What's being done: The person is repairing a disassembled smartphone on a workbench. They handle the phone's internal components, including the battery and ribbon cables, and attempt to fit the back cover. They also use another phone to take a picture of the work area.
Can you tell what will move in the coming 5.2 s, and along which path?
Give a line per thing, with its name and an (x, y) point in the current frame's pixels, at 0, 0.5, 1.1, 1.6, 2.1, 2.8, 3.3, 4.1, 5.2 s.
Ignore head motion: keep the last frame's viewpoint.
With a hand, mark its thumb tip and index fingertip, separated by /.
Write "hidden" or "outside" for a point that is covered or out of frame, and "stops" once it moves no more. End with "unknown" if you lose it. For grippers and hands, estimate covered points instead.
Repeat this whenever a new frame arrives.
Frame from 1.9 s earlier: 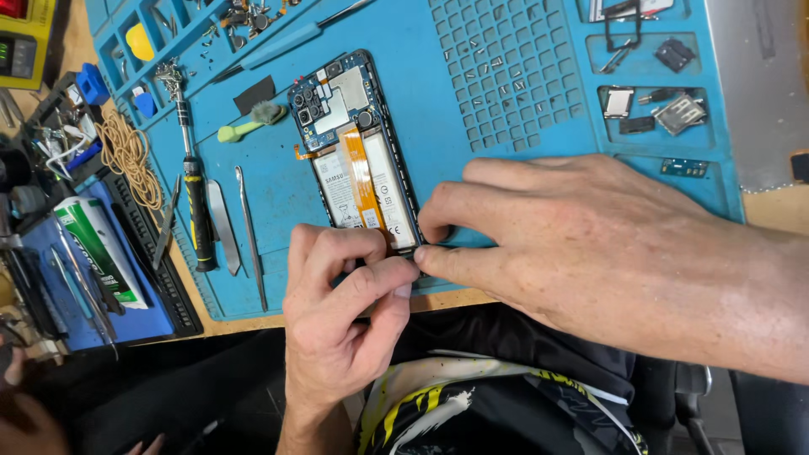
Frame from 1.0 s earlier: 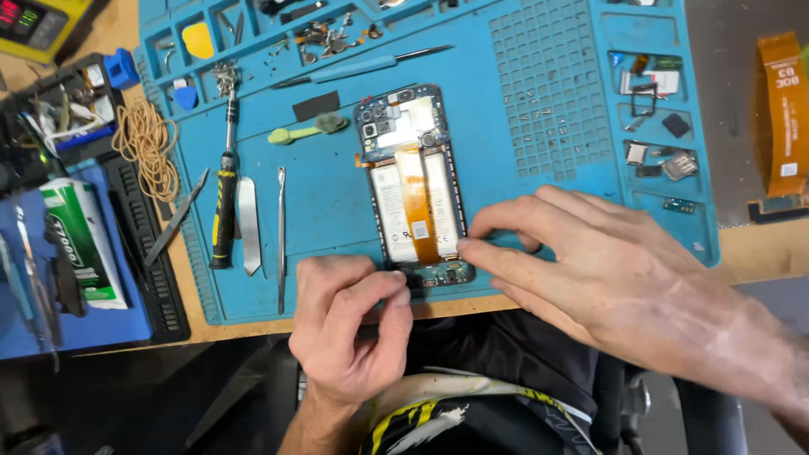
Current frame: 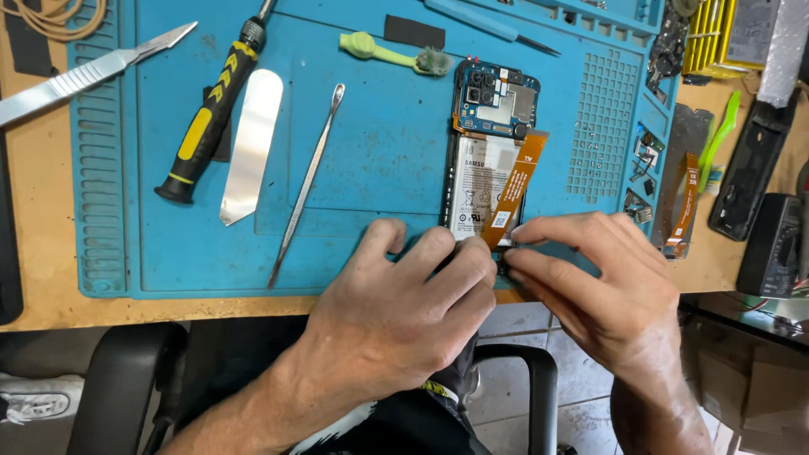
left hand: (475, 274)/(473, 287) (485, 288)/(474, 287) (483, 292)/(469, 298) (487, 280)/(479, 284) (492, 287)/(485, 270) (507, 282)/(507, 270) (493, 271)/(494, 273) (466, 263)/(460, 299) (459, 288)/(462, 302)
right hand: (522, 278)/(512, 263) (515, 274)/(507, 261) (519, 270)/(506, 262) (511, 302)/(507, 275) (503, 296)/(517, 281) (519, 281)/(519, 258) (528, 239)/(528, 257) (520, 257)/(515, 261) (503, 285)/(517, 282)

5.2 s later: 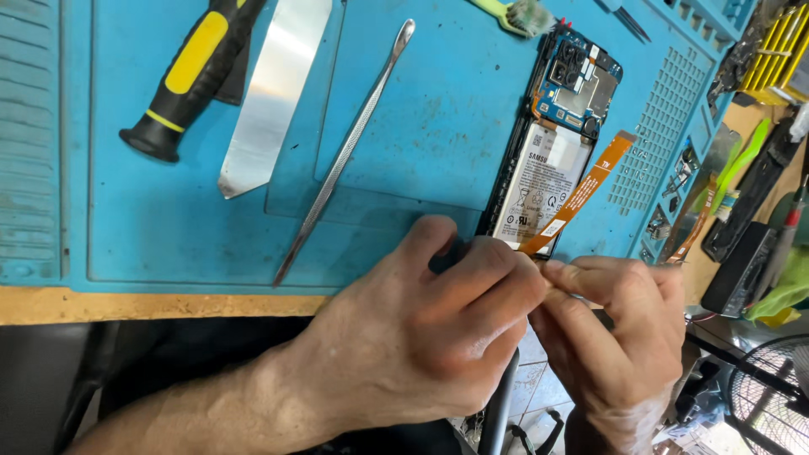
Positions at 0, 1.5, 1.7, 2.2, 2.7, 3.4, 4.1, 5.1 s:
opened smartphone with exposed battery and orange ribbon cable: (551, 158) (551, 158) (551, 158) (573, 180) (594, 178) (508, 203) (503, 201) (614, 281)
left hand: (513, 305)/(501, 315) (547, 281)/(509, 254) (554, 274)/(500, 253) (563, 241)/(531, 289) (603, 279)/(570, 259) (522, 318)/(495, 243) (502, 309)/(480, 241) (631, 451)/(608, 354)
right hand: (535, 295)/(547, 291) (544, 304)/(584, 273) (560, 308)/(594, 288) (554, 304)/(592, 285) (587, 302)/(603, 250) (639, 369)/(644, 350) (633, 360)/(643, 351) (635, 362)/(677, 260)

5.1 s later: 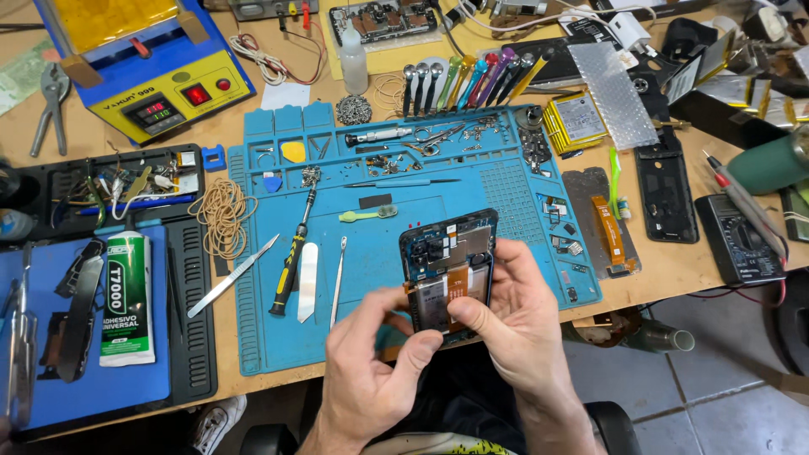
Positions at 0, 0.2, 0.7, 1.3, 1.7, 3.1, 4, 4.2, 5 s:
opened smartphone with exposed battery and orange ribbon cable: (450, 281) (438, 291) (412, 294) (411, 298) (418, 293) (474, 282) (463, 279) (447, 281) (420, 295)
left hand: (435, 340)/(421, 307) (442, 325)/(435, 295) (426, 305)/(419, 292) (426, 302)/(417, 299) (431, 294)/(424, 294) (471, 314)/(449, 292) (450, 315)/(440, 285) (435, 313)/(430, 295) (424, 295)/(413, 270)
right hand: (454, 309)/(473, 256) (447, 322)/(464, 268) (429, 330)/(445, 282) (422, 334)/(446, 285) (442, 314)/(443, 274) (491, 268)/(477, 242) (487, 267)/(484, 253) (473, 289)/(472, 236) (435, 318)/(443, 299)

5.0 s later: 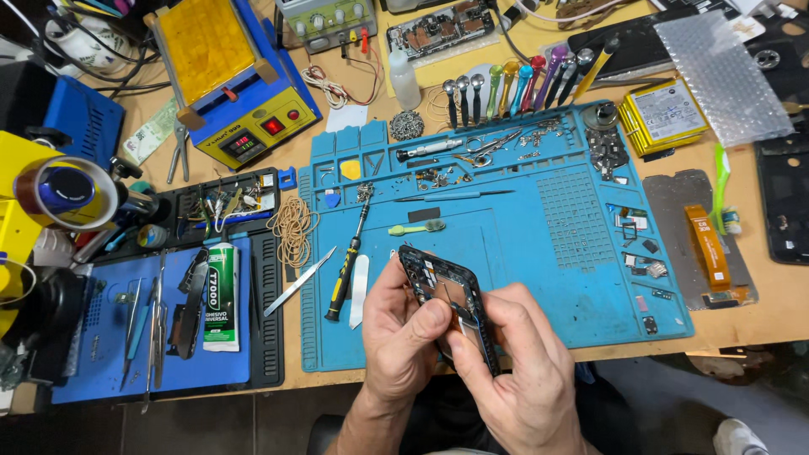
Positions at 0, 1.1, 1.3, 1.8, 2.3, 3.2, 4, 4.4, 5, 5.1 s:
opened smartphone with exposed battery and orange ribbon cable: (451, 310) (448, 321) (444, 323) (438, 330) (434, 332) (473, 305) (540, 326) (558, 325) (572, 344) (575, 345)
left hand: (441, 313)/(440, 285) (434, 323)/(438, 306) (430, 328)/(437, 308) (425, 332)/(428, 317) (421, 340)/(425, 322) (464, 317)/(460, 274) (510, 352)/(487, 336) (545, 364)/(520, 324) (571, 344)/(573, 339) (570, 343)/(573, 341)
right hand: (458, 336)/(468, 317) (450, 341)/(458, 319) (449, 341)/(454, 319) (447, 346)/(449, 325) (445, 353)/(452, 330) (479, 318)/(484, 281) (566, 354)/(547, 274) (557, 379)/(577, 292) (572, 401)/(619, 294) (575, 399)/(584, 303)

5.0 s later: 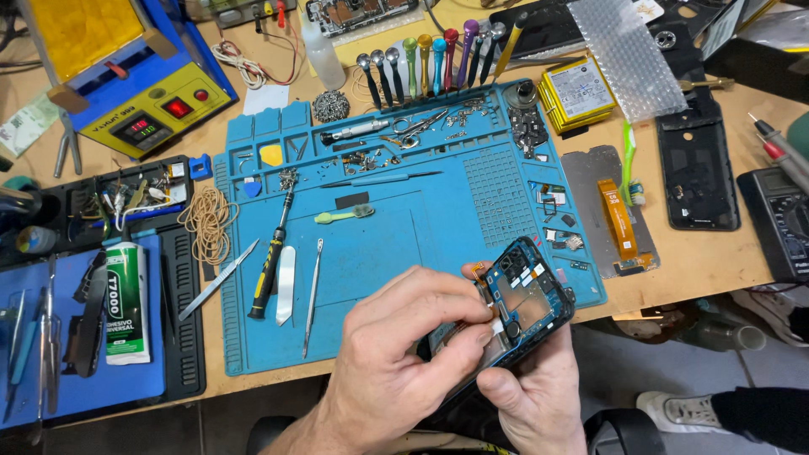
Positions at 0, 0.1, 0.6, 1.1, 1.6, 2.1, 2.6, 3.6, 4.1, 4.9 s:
opened smartphone with exposed battery and orange ribbon cable: (493, 326) (496, 328) (496, 332) (490, 334) (486, 343) (471, 349) (471, 352) (463, 335) (457, 317) (457, 343)
left hand: (489, 327)/(489, 322) (488, 326)/(489, 324) (487, 327)/(484, 327) (481, 329)/(486, 319) (474, 337)/(480, 325) (460, 350)/(468, 326) (454, 412)/(430, 343) (462, 345)/(443, 325) (455, 367)/(397, 301) (407, 353)/(409, 372)
right hand: (494, 383)/(540, 272) (497, 381)/(509, 283) (498, 389)/(511, 283) (501, 392)/(510, 290) (507, 402)/(508, 289) (504, 396)/(482, 290) (502, 394)/(488, 281) (478, 371)/(482, 292) (466, 342)/(469, 298) (498, 334)/(517, 302)

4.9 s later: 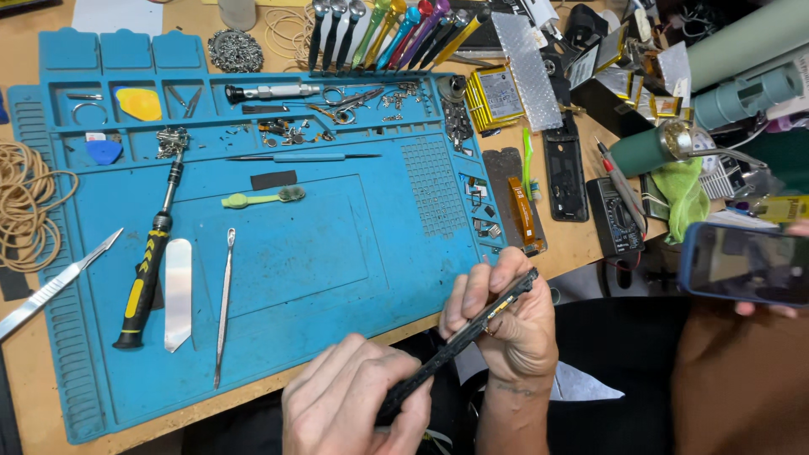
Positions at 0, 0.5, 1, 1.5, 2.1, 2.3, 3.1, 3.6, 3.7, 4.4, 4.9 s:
opened smartphone with exposed battery and orange ribbon cable: (458, 344) (432, 321) (427, 255) (453, 244) (440, 247) (436, 246) (405, 276) (411, 285) (413, 286) (418, 289) (402, 282)
left hand: (414, 365)/(414, 385) (406, 348)/(396, 345) (393, 263)/(389, 269) (402, 264)/(412, 275) (382, 280)/(398, 282) (382, 272)/(393, 287) (382, 307)/(363, 299) (387, 332)/(361, 303) (392, 335)/(369, 313) (398, 337)/(370, 315) (380, 330)/(352, 289)
right hand: (495, 329)/(497, 295) (469, 310)/(485, 283) (461, 244)/(465, 232) (469, 230)/(493, 214) (445, 231)/(473, 216) (438, 238)/(468, 219) (448, 266)/(461, 241) (463, 281)/(468, 266) (465, 281)/(475, 269) (465, 271)/(487, 271) (493, 305)/(459, 191)

